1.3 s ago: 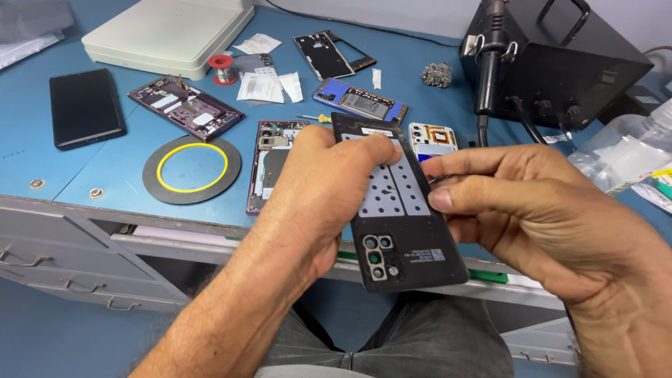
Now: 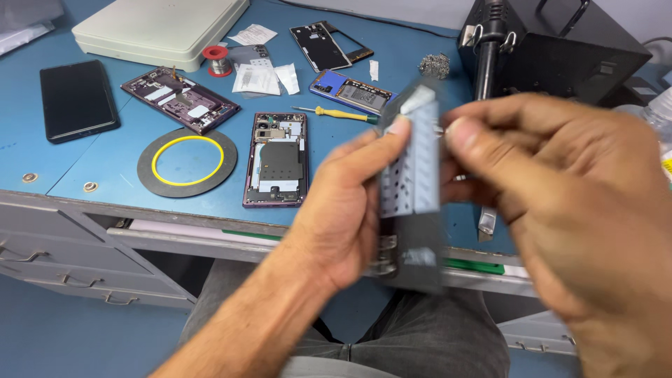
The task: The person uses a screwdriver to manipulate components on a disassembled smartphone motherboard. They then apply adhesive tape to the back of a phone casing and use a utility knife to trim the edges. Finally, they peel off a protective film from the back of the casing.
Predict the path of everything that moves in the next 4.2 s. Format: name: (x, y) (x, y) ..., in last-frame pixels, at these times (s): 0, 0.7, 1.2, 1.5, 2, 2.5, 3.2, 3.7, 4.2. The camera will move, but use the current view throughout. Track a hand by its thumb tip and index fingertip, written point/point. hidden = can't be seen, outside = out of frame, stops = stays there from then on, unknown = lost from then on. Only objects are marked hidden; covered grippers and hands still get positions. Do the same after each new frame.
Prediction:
black phone back casing: (410, 189) (398, 190) (400, 205) (412, 222) (414, 225) (407, 220) (396, 231) (335, 235) (341, 247)
left hand: (394, 136)/(419, 148) (423, 148)/(408, 121) (440, 156)/(406, 135) (437, 167)/(412, 139) (432, 178)/(404, 164) (434, 163)/(408, 150) (423, 190)/(398, 165) (387, 213)/(383, 195) (395, 222)/(400, 206)
right hand: (463, 134)/(447, 122) (460, 149)/(453, 132) (440, 150)/(431, 131) (440, 138)/(424, 128) (434, 137)/(410, 130) (432, 147)/(408, 130) (433, 150)/(410, 140) (417, 184)/(400, 165) (403, 173)/(382, 160)

